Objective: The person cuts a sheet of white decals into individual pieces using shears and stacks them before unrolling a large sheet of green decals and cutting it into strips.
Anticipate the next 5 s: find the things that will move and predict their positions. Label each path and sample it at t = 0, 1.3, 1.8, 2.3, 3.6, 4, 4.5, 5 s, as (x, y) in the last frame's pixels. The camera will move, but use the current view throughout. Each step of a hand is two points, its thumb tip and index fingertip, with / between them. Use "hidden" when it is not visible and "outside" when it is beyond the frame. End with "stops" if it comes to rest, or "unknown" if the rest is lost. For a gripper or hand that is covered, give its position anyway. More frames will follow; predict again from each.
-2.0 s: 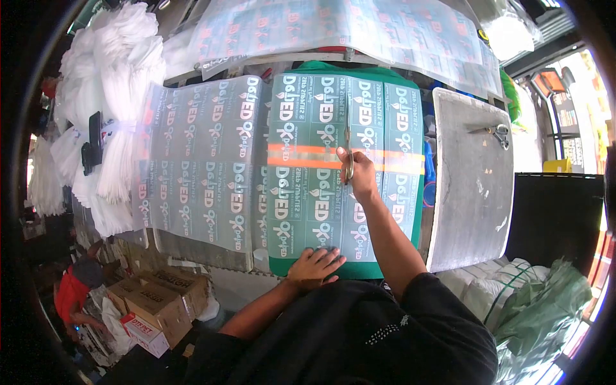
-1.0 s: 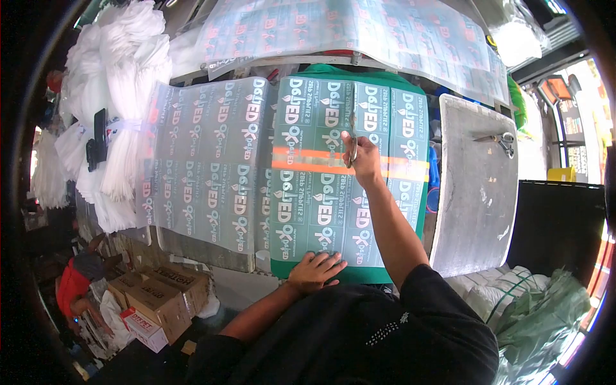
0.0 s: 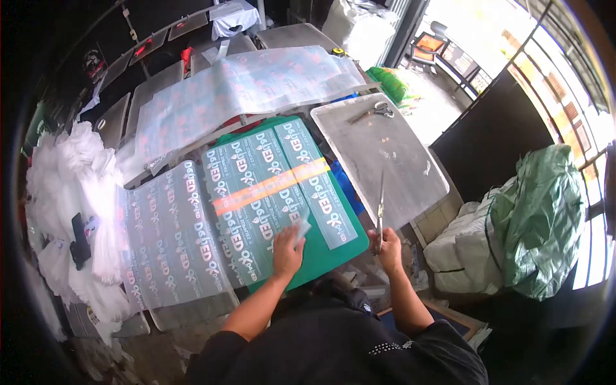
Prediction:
large metal shears: (380, 214) (363, 214) (375, 220) (383, 190) (354, 274) (341, 285) (329, 279) (330, 279)
large translucent decal sheet: (197, 223) (197, 223) (197, 223) (200, 227) (224, 219) stops
translucent decal strip: (283, 183) (311, 201) (323, 204) (318, 188) (385, 161) stops
translucent decal strip: (316, 183) (316, 183) (310, 209) (312, 190) hidden hidden hidden hidden
left hand: (306, 239)/(299, 223) (349, 264)/(347, 245) (365, 257)/(366, 250) (325, 251)/(308, 237) (307, 254)/(293, 232) (304, 250)/(294, 231) (302, 247)/(289, 229) (309, 256)/(299, 239)
right hand: (368, 229)/(373, 235) (364, 237)/(371, 232) (371, 231)/(375, 231) (382, 200)/(382, 196) (362, 287)/(366, 285) (350, 300)/(346, 300) (330, 291)/(331, 291) (325, 291)/(333, 290)

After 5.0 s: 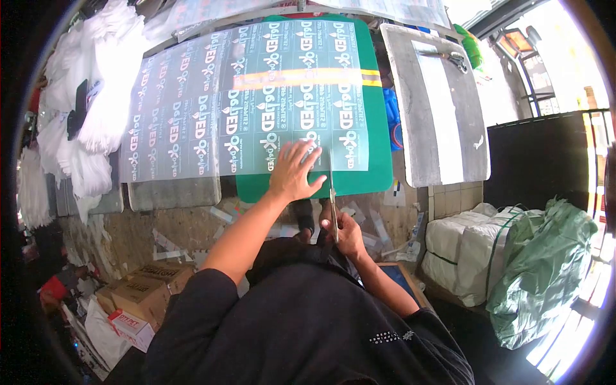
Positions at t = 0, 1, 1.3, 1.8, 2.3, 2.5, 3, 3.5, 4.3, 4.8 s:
large metal shears: (333, 207) (330, 182) (330, 168) (330, 155) (330, 142) (331, 140) (330, 134) (329, 110) (328, 80) (327, 72)
left hand: (321, 170)/(318, 145) (317, 171)/(319, 167) (317, 172)/(318, 166) (313, 173)/(316, 167) (319, 183)/(319, 175) (324, 185)/(320, 175) (323, 185)/(323, 170) (323, 184)/(333, 162) stops
right hand: (322, 219)/(331, 221) (320, 187)/(326, 195) (322, 171)/(327, 183) (320, 158)/(326, 171) (321, 149)/(327, 163) (321, 147)/(328, 159) (321, 135)/(326, 149) (320, 109)/(324, 125) (320, 76)/(325, 91) (319, 67)/(320, 84)

